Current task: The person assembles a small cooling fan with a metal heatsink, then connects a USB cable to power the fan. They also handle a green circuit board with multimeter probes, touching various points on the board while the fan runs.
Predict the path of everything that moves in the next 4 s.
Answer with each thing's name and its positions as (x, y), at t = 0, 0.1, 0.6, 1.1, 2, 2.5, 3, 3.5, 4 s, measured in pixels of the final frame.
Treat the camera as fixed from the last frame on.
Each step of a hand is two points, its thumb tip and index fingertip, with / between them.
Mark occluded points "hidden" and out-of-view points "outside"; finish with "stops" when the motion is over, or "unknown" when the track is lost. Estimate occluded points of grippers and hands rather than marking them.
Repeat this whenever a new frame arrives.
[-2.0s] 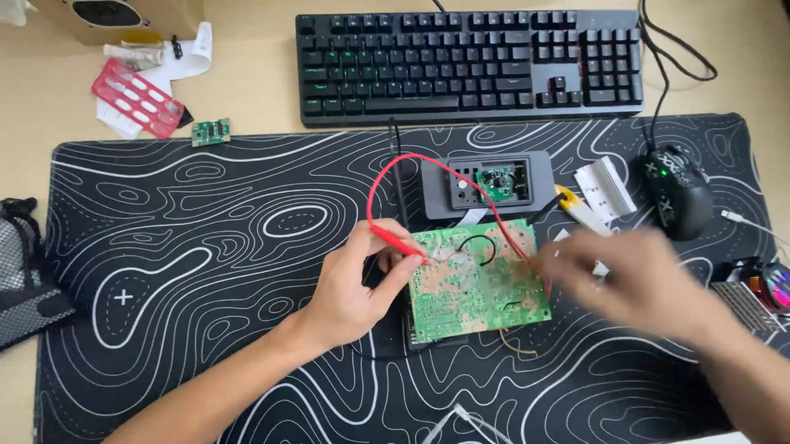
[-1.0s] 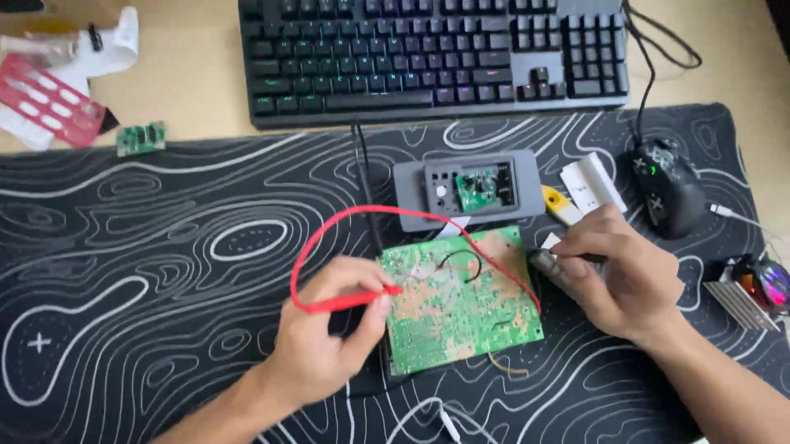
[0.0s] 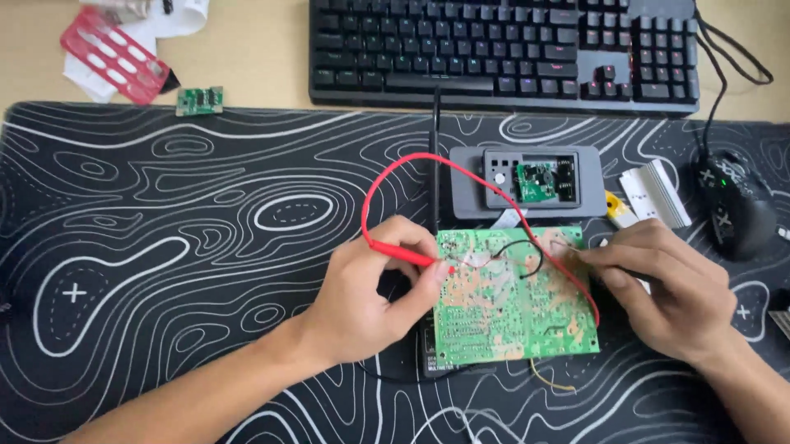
red multimeter probe with lead: (407, 255) (409, 258) (409, 257) (411, 258) (418, 275) stops
thin black probe with metal tip: (614, 265) (610, 258) (633, 273) (637, 267) (628, 252) (635, 253) (639, 260) (638, 253) (637, 248)
left hand: (442, 266)/(438, 266) (444, 268)/(438, 267) (444, 276)/(434, 274) (443, 276)/(435, 274) (452, 291)/(443, 288) stops
right hand: (605, 270)/(593, 252) (616, 268)/(601, 255) (614, 270)/(594, 259) (620, 267)/(595, 254) (605, 246)/(584, 234) (618, 252)/(593, 244) (623, 263)/(601, 255) (624, 253)/(603, 240) (625, 252)/(604, 240)

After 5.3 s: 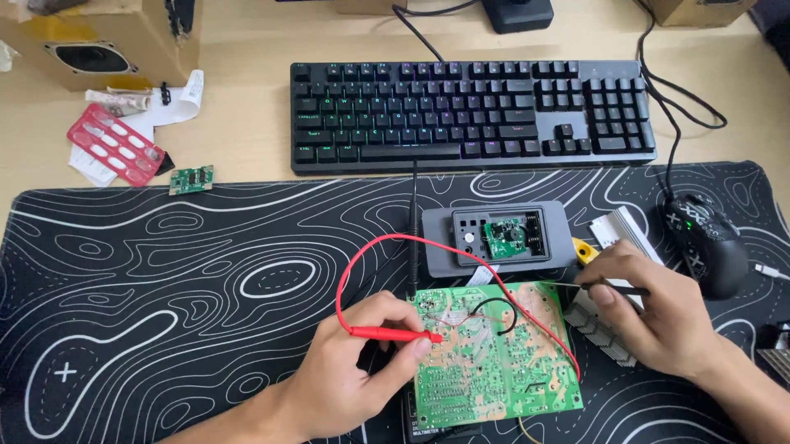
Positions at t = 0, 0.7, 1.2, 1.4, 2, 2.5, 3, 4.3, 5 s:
red multimeter probe with lead: (394, 334) (411, 325) (402, 329) (400, 330) (388, 334) (381, 326) (375, 292) (366, 294) (360, 313)
thin black probe with metal tip: (611, 289) (626, 287) (596, 274) (591, 272) (594, 271) (575, 266) stops
short thin red wire: (453, 322) (453, 322) (453, 322) (453, 322) (453, 322) (453, 322) (453, 322) (431, 307) (433, 303)
left hand: (425, 341)/(424, 338) (423, 340)/(420, 339) (423, 342)/(421, 336) (423, 342)/(419, 336) (412, 338)/(413, 337) (398, 326)/(398, 317) (396, 324)/(393, 317) (402, 317)/(393, 314) (403, 318)/(391, 322)
right hand: (601, 291)/(582, 277) (611, 287)/(593, 280) (580, 285)/(576, 273) (583, 283)/(586, 270) (591, 274)/(597, 276) (620, 252)/(648, 272) (555, 344)/(572, 342) (438, 312)/(446, 300) (439, 299)/(449, 300)

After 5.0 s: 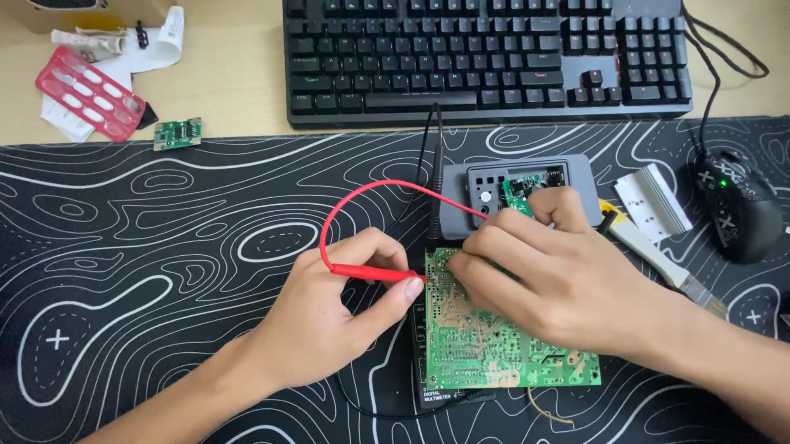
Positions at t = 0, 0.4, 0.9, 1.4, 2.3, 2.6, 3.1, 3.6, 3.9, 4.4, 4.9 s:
red multimeter probe with lead: (377, 274) (392, 280) stops
short thin red wire: (449, 265) (481, 301) (535, 338) (534, 312) (457, 249) (496, 300) (519, 278) (498, 358) (607, 364) (532, 304) (461, 202)
left hand: (417, 281)/(404, 286) (402, 349)/(340, 336) (542, 348)/(501, 357) (517, 314)/(506, 326) (438, 227)/(424, 254) (461, 263)/(451, 277) (436, 255)/(422, 293) (490, 307)/(483, 303) (504, 312)/(482, 318) (503, 302)/(472, 328) (436, 263)/(435, 261)
right hand: (456, 261)/(467, 263) (499, 303)/(492, 302) (550, 345)/(530, 324) (555, 302)/(552, 284) outside/(500, 423) (506, 322)/(521, 294) (597, 304)/(563, 288) (496, 384)/(507, 365) (585, 394)/(527, 326) (525, 324)/(516, 298) (565, 315)/(565, 317)

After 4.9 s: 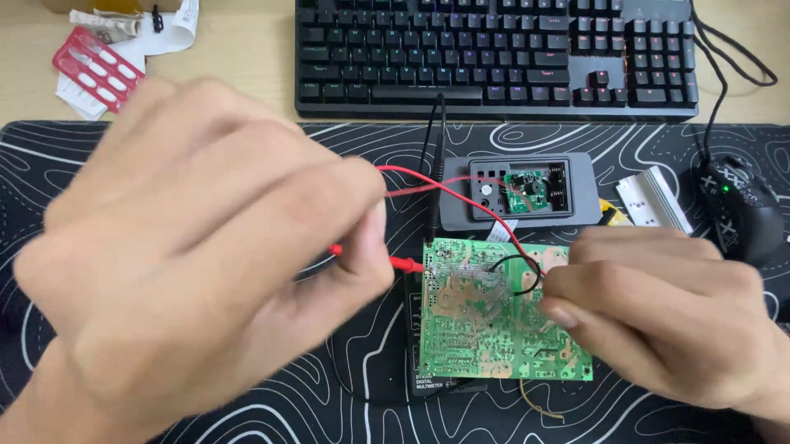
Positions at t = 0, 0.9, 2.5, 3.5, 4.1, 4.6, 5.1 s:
red multimeter probe with lead: (393, 261) (393, 261) (393, 261) (379, 250) (386, 259) (388, 264) (379, 257)
short thin red wire: (451, 183) (504, 254) hidden (577, 181) (564, 174) (559, 192) (560, 176)
left hand: (423, 240)/(424, 241) (439, 252)/(436, 255) (342, 443)/(291, 439) (416, 262)/(357, 291) (415, 270)/(393, 300) (417, 273)/(396, 297) (414, 265)/(398, 286)
right hand: (551, 303)/(552, 306) (558, 256)/(550, 232) (645, 154)/(674, 182) (596, 168)/(600, 154) (584, 129)/(598, 119) (558, 169)/(556, 159) (575, 174)/(573, 145)

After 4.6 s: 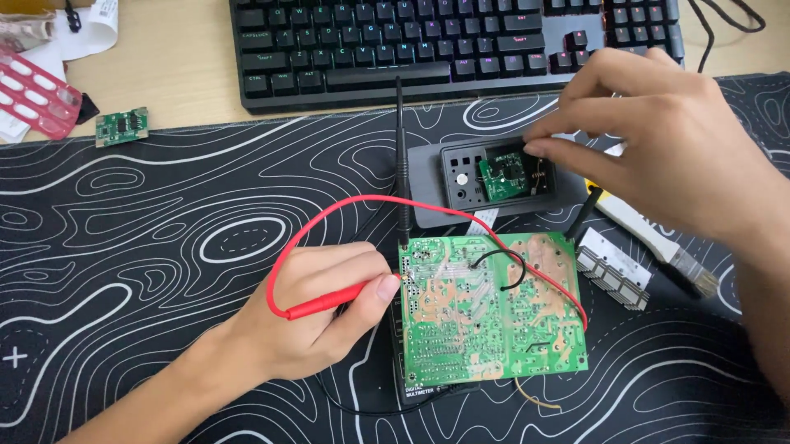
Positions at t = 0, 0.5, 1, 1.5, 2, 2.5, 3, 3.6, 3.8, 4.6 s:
red multimeter probe with lead: (336, 298) (329, 284) (356, 347) (337, 312) (342, 304) (337, 305) (330, 300) (344, 293) (352, 292) (380, 254)
thin black probe with metal tip: (584, 213) (584, 213) (584, 213) (584, 210) (586, 211) (586, 207) (590, 199) (649, 221) (650, 237) (590, 249)
short thin red wire: (538, 170) (539, 151) stops
left hand: (389, 280)/(371, 306) (387, 270)/(374, 292) (397, 273)/(361, 306) (398, 261)/(354, 301) (399, 264)/(356, 302) (397, 265)/(358, 304) (397, 267)/(358, 305) (396, 266)/(362, 305) (396, 267)/(365, 307) (398, 269)/(380, 303)
right hand: (535, 146)/(532, 135) (553, 151)/(549, 119) (589, 265)/(604, 250) (587, 257)/(596, 254) (577, 253)/(586, 256) (581, 237)/(590, 248) (579, 222)/(595, 234) (622, 220)/(626, 209) (618, 238)/(621, 225) (593, 301)/(590, 295)

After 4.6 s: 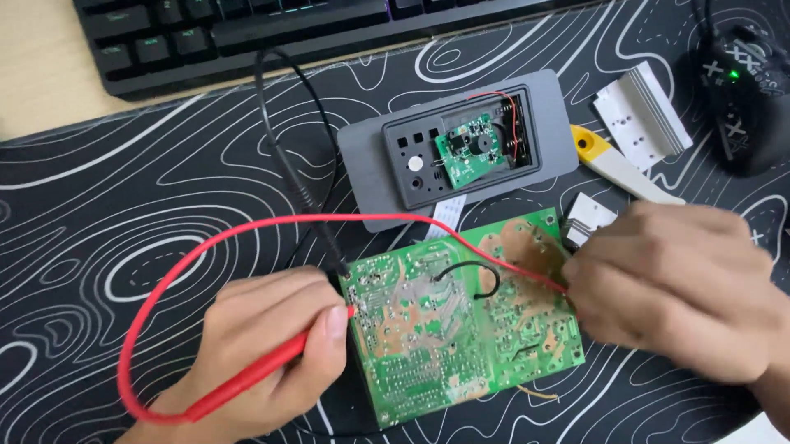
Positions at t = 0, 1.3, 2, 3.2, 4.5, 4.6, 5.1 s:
red multimeter probe with lead: (263, 368) (274, 356) (278, 350) (280, 330) (270, 334) (269, 343) (289, 336)
thin black probe with metal tip: (578, 250) (599, 207) (590, 191) (592, 179) (589, 181) (586, 184) (562, 212)
left hand: (339, 306)/(326, 342) (343, 309)/(317, 350) (339, 312)/(312, 353) (340, 304)/(309, 349) (340, 307)/(305, 349) (337, 309)/(300, 353) (341, 315)/(300, 363)
right hand: (583, 318)/(578, 304) (606, 203)/(592, 205) (580, 207)/(568, 206) (575, 201)/(567, 203) (631, 205)/(631, 189) (714, 136)/(701, 140) (539, 318)/(531, 264)

